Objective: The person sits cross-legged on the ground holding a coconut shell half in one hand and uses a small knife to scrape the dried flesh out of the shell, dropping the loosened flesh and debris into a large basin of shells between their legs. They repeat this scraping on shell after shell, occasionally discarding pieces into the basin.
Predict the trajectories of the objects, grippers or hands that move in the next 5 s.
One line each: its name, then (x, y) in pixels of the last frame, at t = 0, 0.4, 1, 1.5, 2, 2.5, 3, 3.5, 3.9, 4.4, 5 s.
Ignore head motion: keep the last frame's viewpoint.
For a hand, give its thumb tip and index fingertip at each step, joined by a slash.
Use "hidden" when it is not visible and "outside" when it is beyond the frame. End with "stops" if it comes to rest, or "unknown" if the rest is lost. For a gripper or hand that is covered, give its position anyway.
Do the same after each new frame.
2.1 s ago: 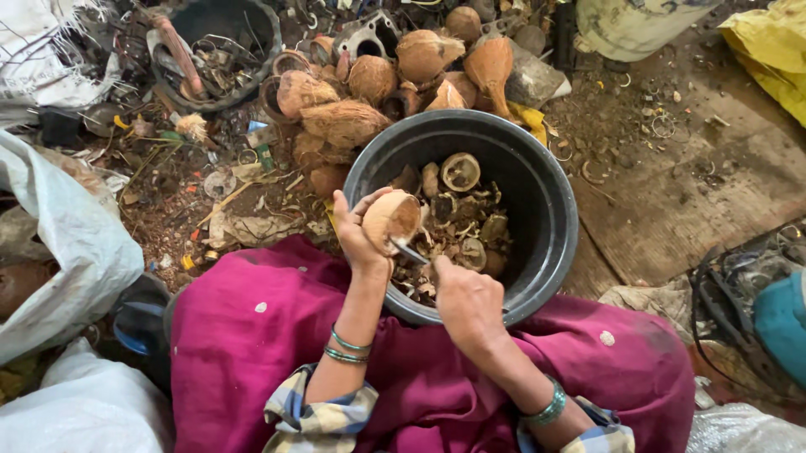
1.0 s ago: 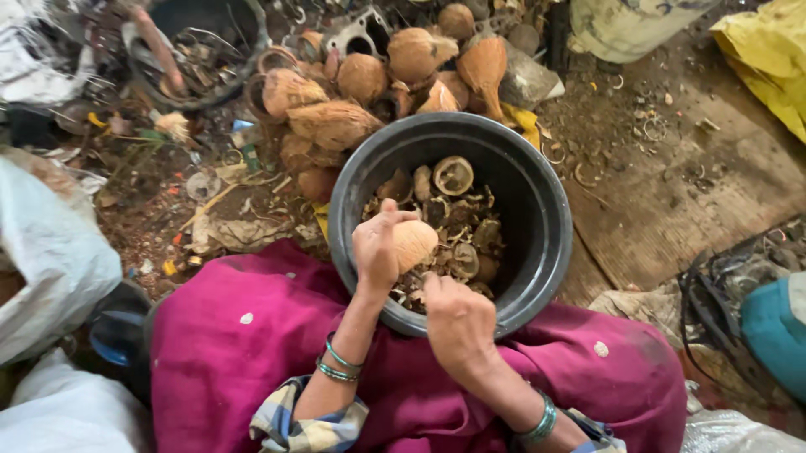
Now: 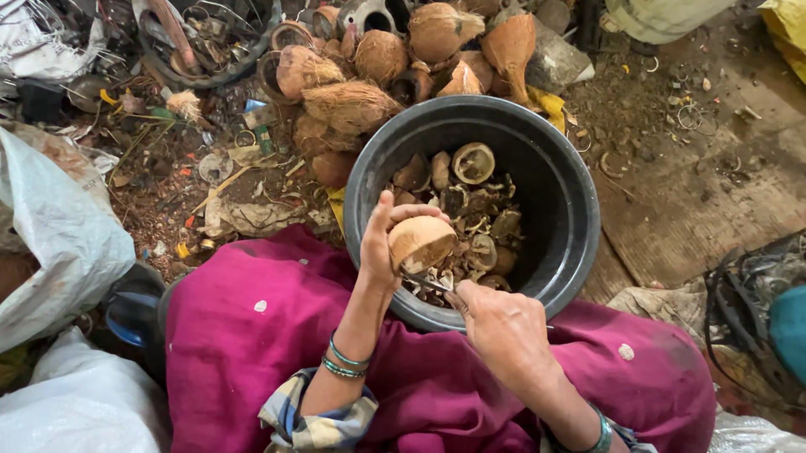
coconut shell half: (421, 243) (436, 241) (411, 232) (404, 229) (404, 218) (415, 248) (387, 244) (392, 252) (403, 243) (398, 255) (400, 235)
small metal knife: (435, 286) (436, 276) (439, 260) (413, 269) (412, 256) (437, 253) (423, 287) (420, 280) (418, 275) (414, 290) (444, 262)
left hand: (386, 195)/(437, 214) (425, 198)/(436, 212) (362, 185)/(416, 195) (358, 198)/(404, 199) (373, 191)/(400, 190) (371, 196)/(419, 209) (346, 192)/(397, 208) (354, 194)/(408, 215) (357, 198)/(409, 201) (351, 201)/(409, 217) (363, 190)/(408, 198)
right hand: (464, 300)/(469, 303) (446, 289)/(446, 293) (465, 276)/(464, 276) (437, 288)/(434, 288) (417, 258)/(414, 281) (474, 267)/(456, 252) (452, 304)/(449, 297) (456, 305)/(445, 293) (450, 292)/(441, 289) (441, 303)/(449, 304) (473, 279)/(470, 279)

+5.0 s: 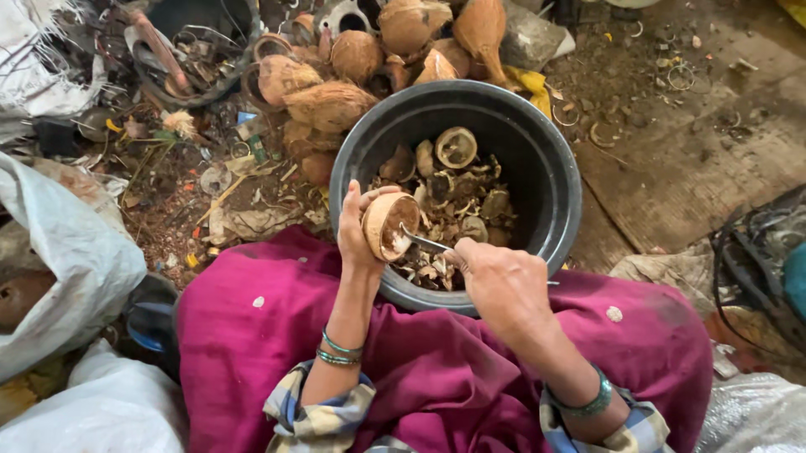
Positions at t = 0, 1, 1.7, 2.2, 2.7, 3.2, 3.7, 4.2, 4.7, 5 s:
coconut shell half: (392, 225) (383, 221) (390, 205) (388, 235) (403, 251) (401, 241) (399, 245) (403, 247) (405, 251) (398, 243)
small metal knife: (432, 245) (439, 232) (418, 232) (417, 258) (435, 278) (417, 270) (418, 269) (420, 275) (420, 279) (409, 271)
left hand: (351, 185)/(396, 189) (332, 183)/(384, 185) (345, 200)/(390, 178) (328, 195)/(384, 200) (366, 188)/(420, 221) (348, 187)/(413, 210) (352, 186)/(412, 213) (358, 188)/(418, 216) (354, 190)/(422, 221) (336, 192)/(412, 211)
right hand: (461, 260)/(460, 260) (462, 246)/(465, 244) (431, 250)/(424, 236) (443, 280)/(424, 260) (465, 288)/(452, 273) (448, 283)/(444, 274) (455, 279)/(447, 274) (451, 282)/(451, 279) (449, 291)/(443, 284) (441, 285)/(431, 278)

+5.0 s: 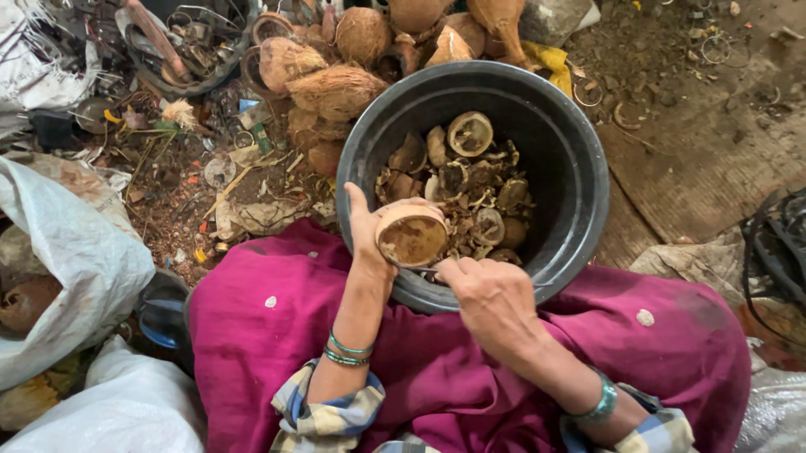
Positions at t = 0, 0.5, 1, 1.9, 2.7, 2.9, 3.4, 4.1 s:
small metal knife: (423, 268) (426, 259) (446, 279) (446, 250) (432, 268) (423, 261) (429, 270) (440, 247)
left hand: (344, 183)/(424, 201) (348, 180)/(419, 190) (375, 180)/(438, 217) (351, 186)/(421, 192) (353, 185)/(429, 207) (335, 189)/(406, 190) (348, 187)/(420, 202) (335, 191)/(408, 193)
right hand: (457, 282)/(447, 275) (446, 268)/(460, 269) (477, 286)/(473, 279) (473, 261)/(467, 260) (464, 280)/(455, 277) (448, 274)/(444, 273) (462, 280)/(458, 280) (459, 261)/(463, 262)

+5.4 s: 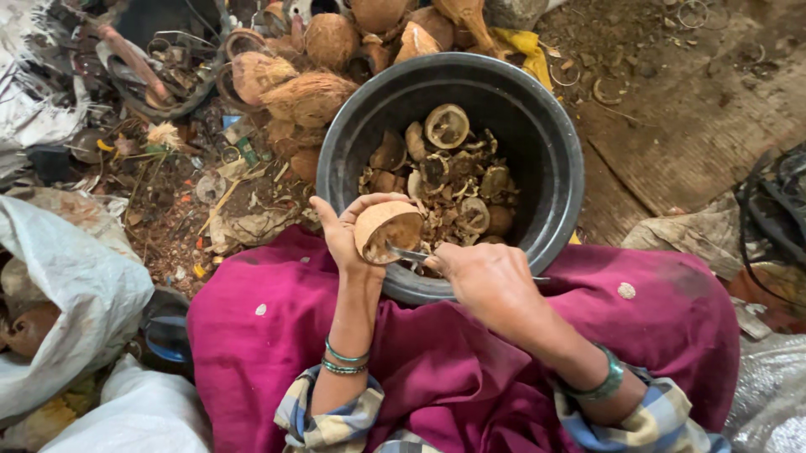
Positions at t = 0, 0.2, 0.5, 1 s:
coconut shell half: (388, 232) (394, 235) (398, 239) (407, 241)
small metal knife: (414, 257) (409, 264) (406, 273) (415, 274)
left hand: (309, 200)/(384, 198) (316, 201)/(391, 204) (321, 200)/(404, 211) (355, 200)/(417, 218)
right hand: (437, 264)/(440, 265) (430, 269)/(434, 271) (426, 279)/(444, 283) (448, 283)/(450, 284)

